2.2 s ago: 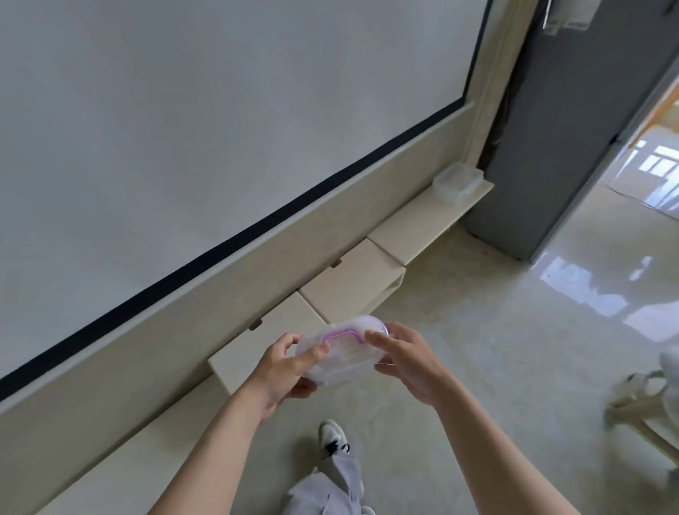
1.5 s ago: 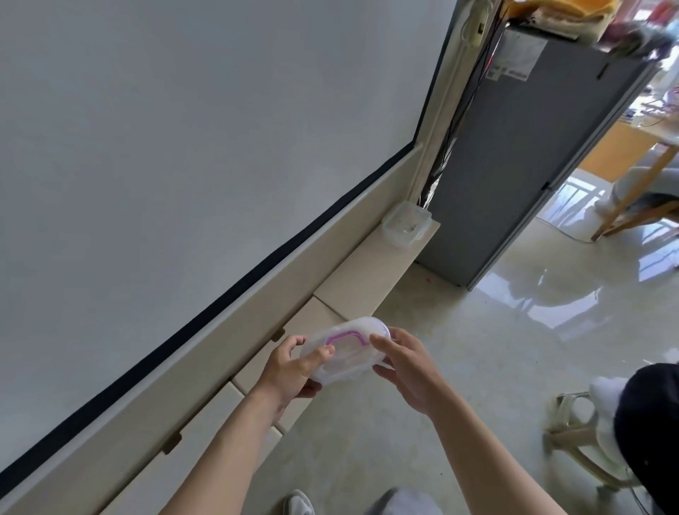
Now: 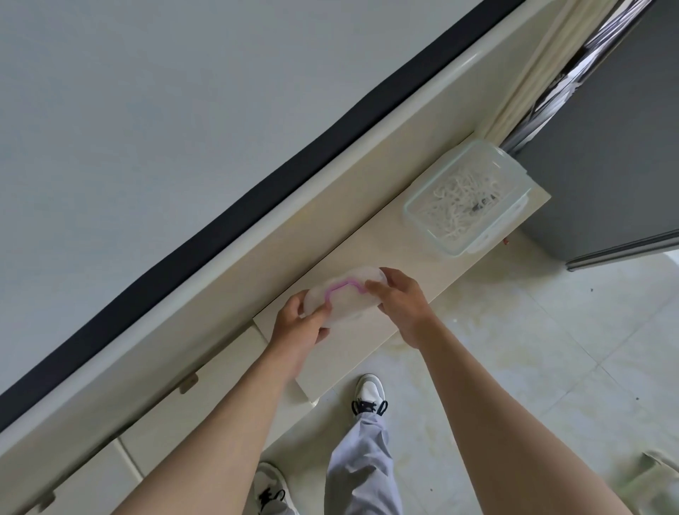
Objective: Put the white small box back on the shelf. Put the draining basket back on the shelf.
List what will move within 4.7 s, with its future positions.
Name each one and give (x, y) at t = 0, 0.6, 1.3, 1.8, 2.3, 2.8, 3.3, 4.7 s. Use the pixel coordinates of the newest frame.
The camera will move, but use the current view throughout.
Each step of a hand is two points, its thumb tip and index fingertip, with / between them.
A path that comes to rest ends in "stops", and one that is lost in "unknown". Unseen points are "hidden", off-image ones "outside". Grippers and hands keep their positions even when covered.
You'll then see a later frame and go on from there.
left hand: (331, 303)/(324, 296) (310, 305)/(288, 295) outside outside outside unknown
right hand: (363, 281)/(367, 270) (374, 273)/(392, 267) outside/(110, 512) outside outside unknown

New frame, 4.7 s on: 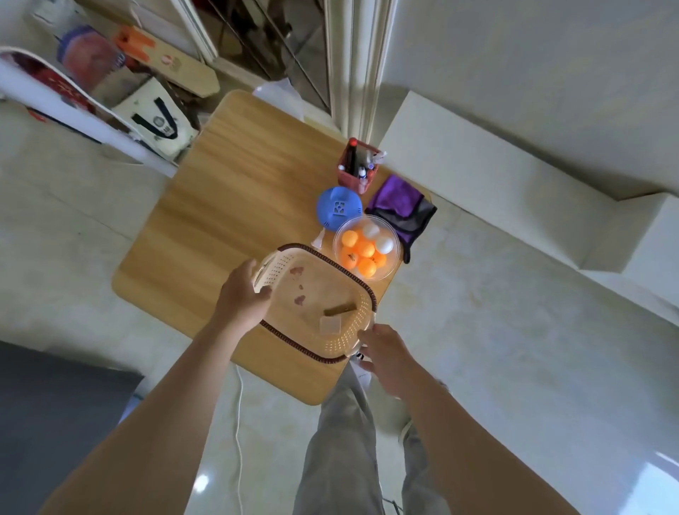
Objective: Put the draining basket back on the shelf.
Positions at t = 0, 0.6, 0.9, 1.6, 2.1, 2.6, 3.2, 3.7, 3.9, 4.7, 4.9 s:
beige draining basket with brown rim: (315, 304) (325, 320) (387, 335) outside outside outside outside outside outside outside outside
left hand: (268, 284)/(251, 258) (278, 277)/(271, 285) (347, 292)/(334, 302) outside outside outside outside outside outside outside outside
right hand: (356, 337)/(355, 333) (390, 355)/(383, 351) (470, 379)/(464, 376) outside outside outside outside outside outside outside outside

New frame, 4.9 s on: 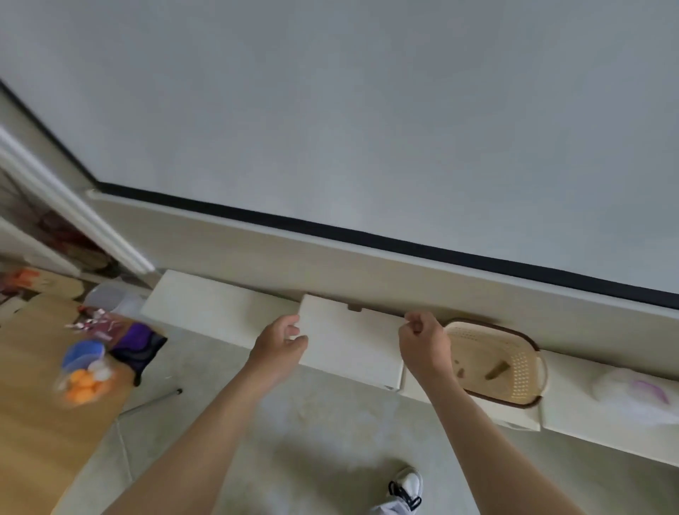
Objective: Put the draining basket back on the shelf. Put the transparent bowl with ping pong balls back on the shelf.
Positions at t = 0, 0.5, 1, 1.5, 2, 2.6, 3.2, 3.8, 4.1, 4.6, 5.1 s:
transparent bowl of ping pong balls: (86, 383) (86, 383) (86, 383) (86, 383) (89, 381) (100, 372) (220, 348) (336, 339) (350, 334) (354, 337) (359, 335)
left hand: (304, 339)/(301, 320) (97, 394)/(110, 371) (34, 400)/(35, 388) (30, 377)/(29, 371) (49, 380)/(58, 367) (61, 368)/(72, 355) (188, 331)/(195, 324) (310, 331)/(317, 313) (325, 332)/(333, 311) (325, 333)/(335, 313) (276, 312)/(285, 297)
right hand: (410, 328)/(405, 316) (225, 359)/(223, 346) (156, 341)/(155, 333) (115, 357)/(119, 351) (97, 375)/(112, 368) (113, 368)/(115, 356) (233, 357)/(232, 342) (353, 358)/(354, 342) (365, 352)/(370, 340) (369, 351)/(375, 340) (335, 325)/(341, 319)

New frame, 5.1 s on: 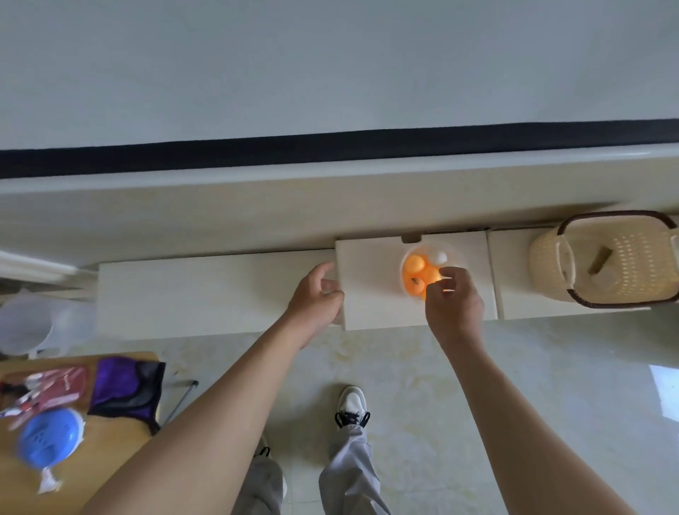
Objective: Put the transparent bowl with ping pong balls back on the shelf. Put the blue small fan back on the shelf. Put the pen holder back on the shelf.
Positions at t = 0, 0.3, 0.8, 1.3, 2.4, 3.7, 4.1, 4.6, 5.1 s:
small round blue fan with plug: (50, 437) (50, 437) (50, 437) (50, 437) (88, 421) (292, 284) stops
left hand: (341, 295)/(336, 266) (222, 329)/(230, 307) (21, 452)/(27, 442) (1, 464)/outside (65, 429)/(52, 419) (278, 289)/(275, 275) (277, 287)/(275, 275) (250, 293)/(243, 280) (124, 375)/(127, 373)
right hand: (438, 286)/(438, 272) (320, 307)/(321, 289) (110, 396)/(110, 377) (62, 437)/(68, 414) (99, 422)/(106, 409) (304, 287)/(307, 276) (304, 285)/(307, 275) (299, 289)/(308, 269) (131, 346)/(138, 317)

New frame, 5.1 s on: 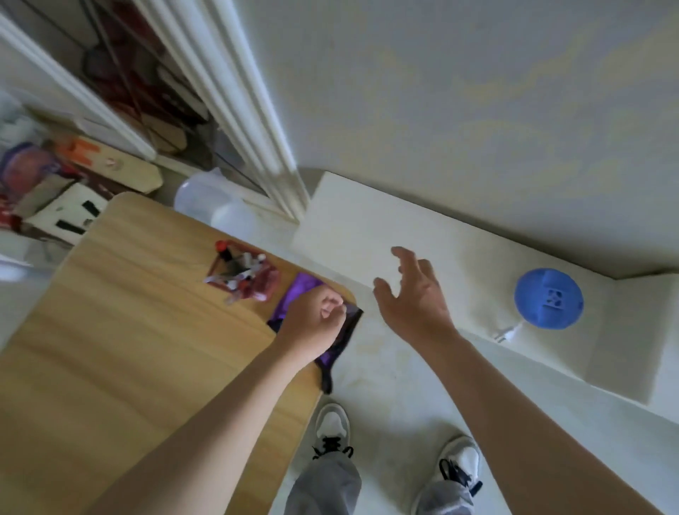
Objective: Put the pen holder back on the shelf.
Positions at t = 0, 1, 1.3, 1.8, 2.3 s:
red pen holder with pens: (243, 273) (251, 267) (313, 240) (415, 236) (420, 240)
left hand: (341, 307)/(343, 306) (247, 286)/(227, 261) (297, 261)/(295, 229) (386, 256)/(404, 226) (392, 260)/(406, 230)
right hand: (379, 279)/(391, 249) (242, 291)/(267, 256) (304, 263)/(328, 233) (406, 252)/(432, 225) (426, 261)/(440, 231)

